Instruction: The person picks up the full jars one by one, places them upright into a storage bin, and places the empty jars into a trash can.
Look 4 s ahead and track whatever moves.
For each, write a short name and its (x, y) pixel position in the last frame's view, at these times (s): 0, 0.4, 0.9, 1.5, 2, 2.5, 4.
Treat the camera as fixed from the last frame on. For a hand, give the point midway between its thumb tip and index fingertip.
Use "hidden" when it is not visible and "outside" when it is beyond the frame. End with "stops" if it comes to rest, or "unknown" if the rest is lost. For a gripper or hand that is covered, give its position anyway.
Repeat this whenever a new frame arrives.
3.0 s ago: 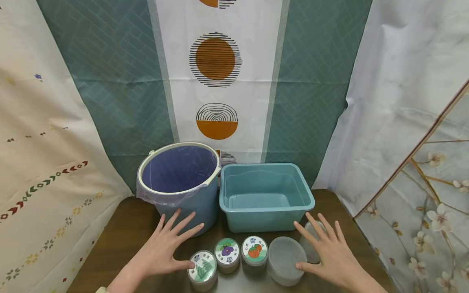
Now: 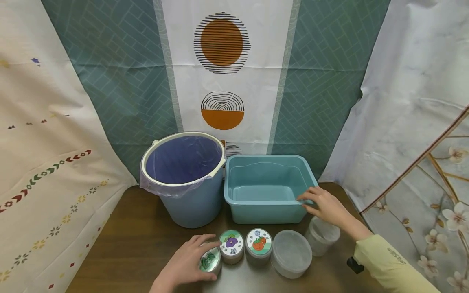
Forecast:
filled jar with green leaf label on lid: (210, 264) (211, 263) (208, 254) (218, 229) (236, 200) (251, 174) (248, 175)
left hand: (216, 261) (215, 262) (209, 255) (221, 226) (242, 196) (256, 171) (252, 174)

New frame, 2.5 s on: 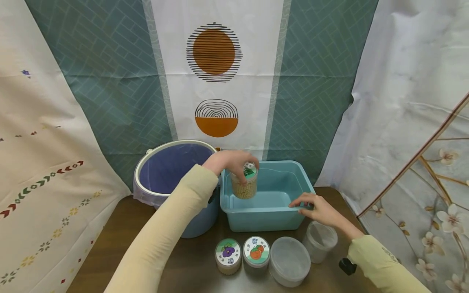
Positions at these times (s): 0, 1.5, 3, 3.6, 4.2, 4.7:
filled jar with green leaf label on lid: (245, 181) (243, 182) (260, 198) stops
left hand: (251, 178) (247, 180) (255, 185) (235, 236) (237, 252) (235, 259)

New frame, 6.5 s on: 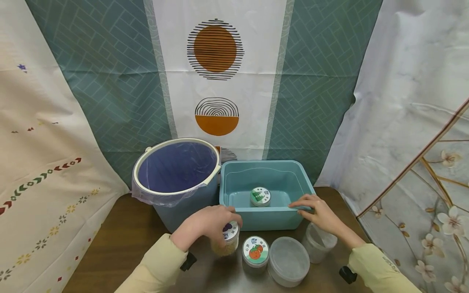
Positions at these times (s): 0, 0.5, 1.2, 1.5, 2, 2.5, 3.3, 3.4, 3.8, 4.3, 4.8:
filled jar with purple grape label on lid: (226, 238) (227, 221) (234, 198) (237, 189) (241, 175) (239, 171) (238, 185) (240, 196) stops
left hand: (229, 237) (233, 222) (242, 198) (244, 188) (248, 174) (245, 168) (245, 161) (245, 160) (246, 160) (250, 159) (235, 158)

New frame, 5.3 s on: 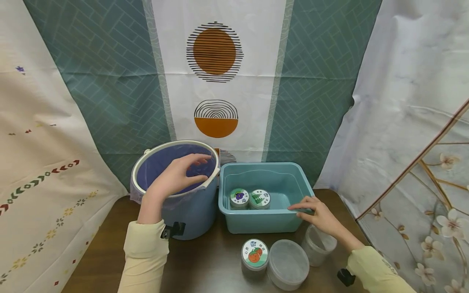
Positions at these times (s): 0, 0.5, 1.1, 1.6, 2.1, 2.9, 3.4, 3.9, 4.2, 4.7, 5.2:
left hand: (206, 169) (180, 181) (164, 194) (160, 202) stops
right hand: (292, 212) (292, 212) (291, 212) (291, 212) (292, 212) (290, 211) (266, 217) (243, 252) (244, 260) (246, 260) (242, 256)

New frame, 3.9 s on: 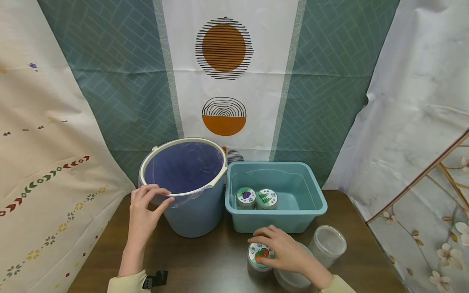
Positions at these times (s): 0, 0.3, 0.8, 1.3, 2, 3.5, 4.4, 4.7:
empty jar with orange fruit label on lid: (260, 258) (259, 259) (259, 259) (256, 257) (243, 201) (186, 143) (183, 152) (184, 152)
right hand: (250, 252) (251, 261) (253, 260) (249, 257) (234, 200) (177, 140) (173, 148) (174, 147)

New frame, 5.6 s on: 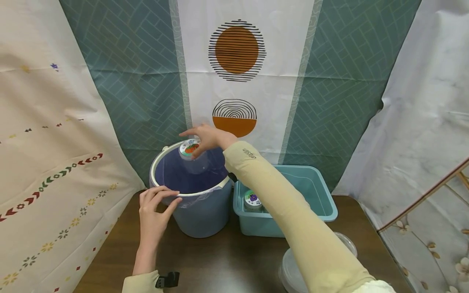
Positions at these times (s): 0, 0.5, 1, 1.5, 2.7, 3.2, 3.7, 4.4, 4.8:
wide clear plastic jar with plain lid: (294, 272) (294, 272) (294, 272) (294, 272) (294, 272) (294, 272) (294, 272) (303, 277) (301, 279)
right hand: (183, 147) (185, 147) (191, 147) (210, 146) (278, 193) (283, 237) (283, 264) (288, 274) (285, 274)

